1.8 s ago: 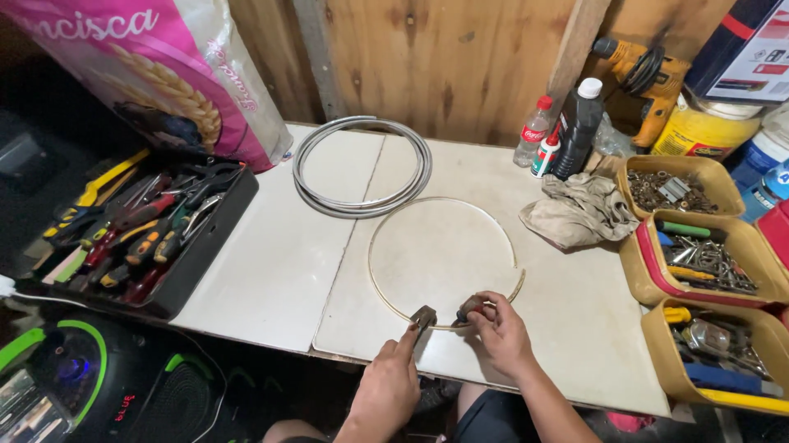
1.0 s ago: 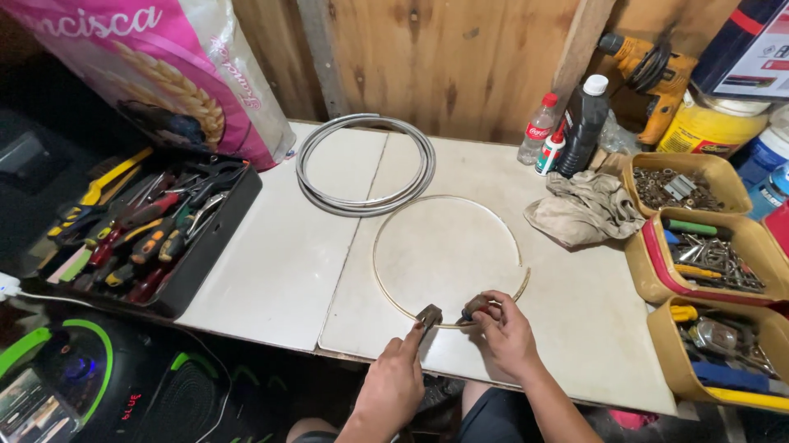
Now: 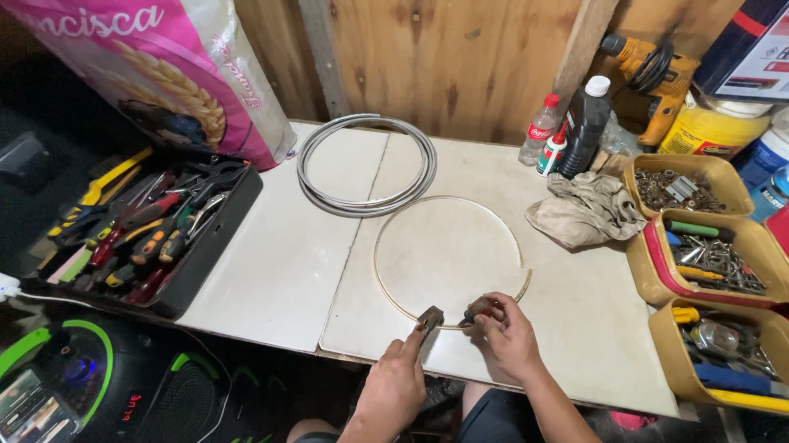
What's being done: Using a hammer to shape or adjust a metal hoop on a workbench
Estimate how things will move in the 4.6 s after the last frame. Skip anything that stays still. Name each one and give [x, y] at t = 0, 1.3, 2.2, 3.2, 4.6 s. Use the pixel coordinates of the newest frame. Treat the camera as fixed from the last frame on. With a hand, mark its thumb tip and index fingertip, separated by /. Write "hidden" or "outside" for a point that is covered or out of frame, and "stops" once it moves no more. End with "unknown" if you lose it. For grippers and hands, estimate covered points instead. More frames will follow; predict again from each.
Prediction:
claw hammer with blue handle: [423, 329] [445, 324] [449, 322] [406, 328] [405, 326]
stubby punch tool: [476, 310] [468, 314] [467, 317] [484, 324] [475, 315]
left hand: [417, 360]/[420, 326] [430, 359]/[436, 316] [425, 365]/[443, 320] [392, 366]/[400, 330] [399, 365]/[400, 330]
right hand: [479, 318]/[485, 297] [461, 327]/[461, 306] [462, 330]/[457, 310] [497, 313]/[486, 336] [467, 323]/[476, 302]

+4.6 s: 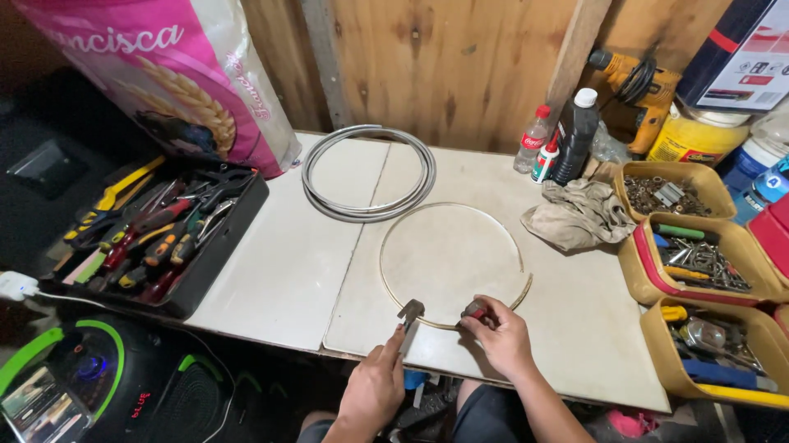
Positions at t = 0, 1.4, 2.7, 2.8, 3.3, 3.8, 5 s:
claw hammer with blue handle: [406, 324] [416, 311] [436, 314] [434, 303] [431, 316] [405, 331] [408, 331]
left hand: [399, 360]/[401, 327] [415, 339]/[411, 305] [420, 357]/[427, 313] [419, 348]/[426, 302] [419, 357]/[421, 319] [389, 370]/[395, 332] [399, 371]/[400, 334]
right hand: [465, 321]/[473, 301] [451, 326]/[450, 307] [452, 328]/[451, 315] [452, 329]/[452, 310] [450, 327]/[450, 313] [486, 309]/[479, 319] [455, 324]/[455, 313]

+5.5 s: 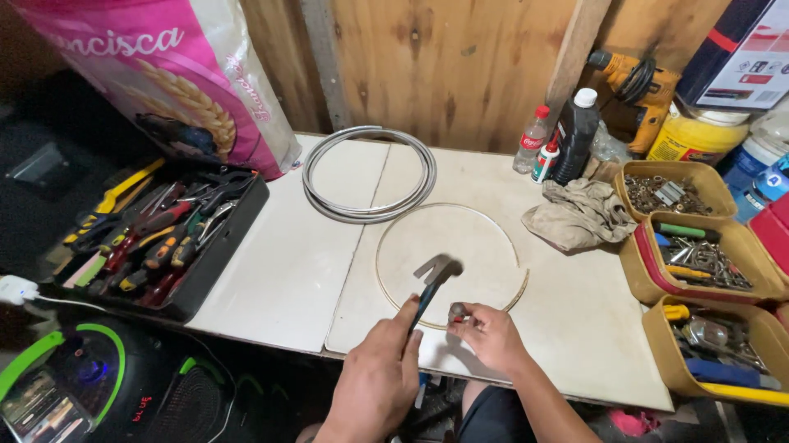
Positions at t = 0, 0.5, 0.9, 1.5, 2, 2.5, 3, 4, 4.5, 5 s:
claw hammer with blue handle: [423, 302] [440, 296] [420, 318] [406, 329] [419, 330] [420, 329] [421, 331] [418, 326] [454, 318] [455, 314]
stubby punch tool: [457, 315] [457, 316] [456, 318] [475, 322] [473, 322] [486, 317] [483, 312] [472, 311] stops
left hand: [419, 338]/[416, 296] [426, 341]/[430, 295] [411, 358]/[411, 319] [398, 366]/[397, 330] [409, 369]/[410, 331] [409, 373]/[412, 331] [411, 370]/[412, 332] [410, 359]/[409, 324] [435, 361]/[445, 313] [436, 356]/[445, 312]
right hand: [449, 327]/[451, 322] [447, 329]/[449, 316] [449, 328]/[450, 317] [485, 312]/[476, 321] [467, 328]/[473, 311] [492, 317]/[489, 309] [484, 316]/[486, 301] [467, 324]/[472, 301] [465, 327]/[465, 302] [462, 329]/[462, 305]

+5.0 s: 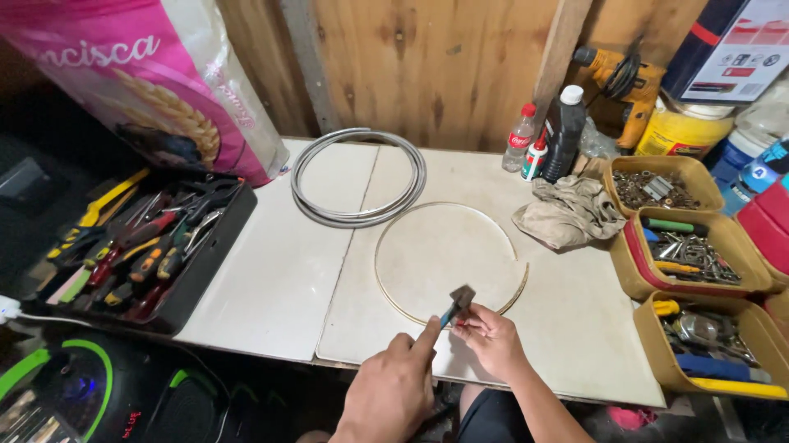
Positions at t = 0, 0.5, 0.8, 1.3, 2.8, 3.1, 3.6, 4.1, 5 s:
claw hammer with blue handle: [445, 320] [431, 318] [403, 332] [403, 333] [414, 336] stops
stubby punch tool: [462, 316] [461, 319] [463, 315] [483, 319] [488, 314] [479, 318] [487, 320] [483, 321] [487, 327]
left hand: [427, 364]/[435, 318] [421, 353]/[422, 316] [395, 370]/[394, 334] [394, 369]/[394, 332] [404, 374]/[403, 338] [403, 371]/[402, 336] [405, 378]/[405, 341] stops
right hand: [454, 334]/[455, 309] [456, 334]/[457, 308] [451, 323]/[463, 311] [490, 309]/[485, 322] [489, 322]/[484, 304] [477, 329]/[478, 307] [488, 324]/[491, 308] [482, 329]/[482, 311] [488, 337]/[489, 313]

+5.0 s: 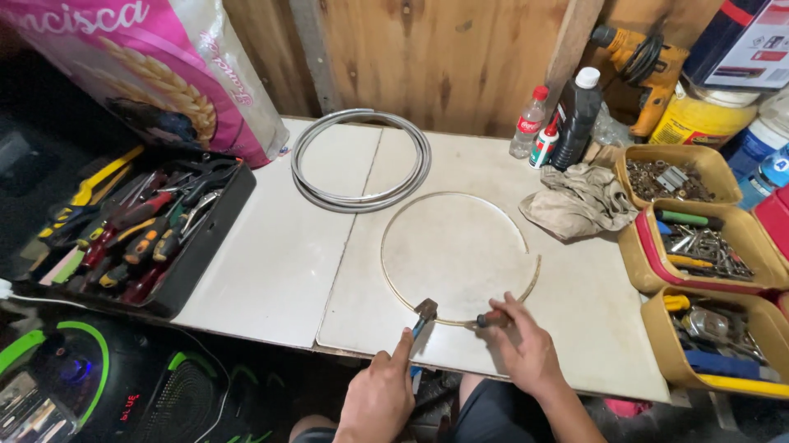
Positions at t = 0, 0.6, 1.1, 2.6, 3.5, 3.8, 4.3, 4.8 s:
claw hammer with blue handle: [417, 329] [418, 328] [417, 329] [417, 328] [417, 329] [417, 329] [418, 328] [444, 314]
stubby punch tool: [491, 319] [480, 312] [481, 313] [472, 306] [470, 307] stops
left hand: [408, 373]/[407, 330] [410, 370]/[407, 329] [411, 373]/[407, 330] [409, 371]/[407, 330] [410, 369]/[408, 330] [409, 369]/[407, 329] [408, 370]/[408, 330] [434, 355]/[436, 312]
right hand: [492, 328]/[493, 304] [482, 321]/[485, 300] [482, 323]/[483, 300] [472, 314]/[474, 295] [466, 319]/[469, 299] [466, 319]/[470, 298] [462, 320]/[463, 300] [460, 323]/[457, 301]

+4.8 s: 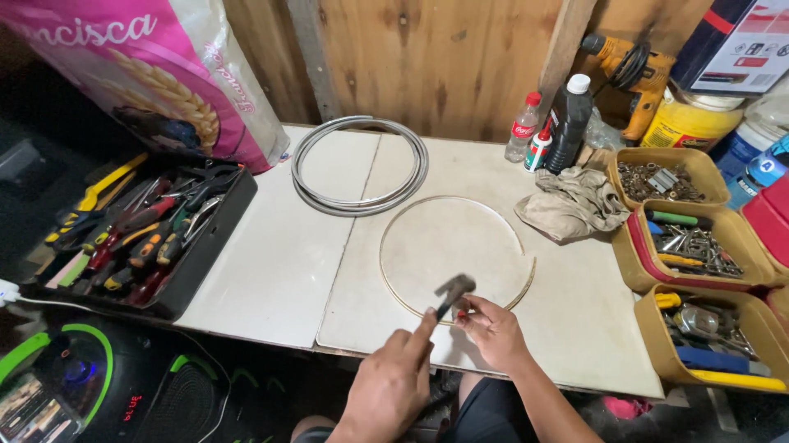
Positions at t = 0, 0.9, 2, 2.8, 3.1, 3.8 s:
claw hammer with blue handle: [440, 311] [441, 297] [441, 283] [421, 309] [399, 326] [402, 324]
stubby punch tool: [462, 310] [463, 310] [460, 310] [462, 311] [463, 311] [454, 331]
left hand: [430, 351]/[432, 310] [429, 339]/[430, 295] [430, 333]/[429, 282] [410, 350]/[414, 311] [388, 366]/[392, 329] [389, 365]/[393, 325]
right hand: [457, 323]/[454, 302] [458, 324]/[457, 306] [454, 326]/[454, 306] [457, 327]/[461, 305] [449, 315]/[461, 306] [445, 342]/[454, 324]

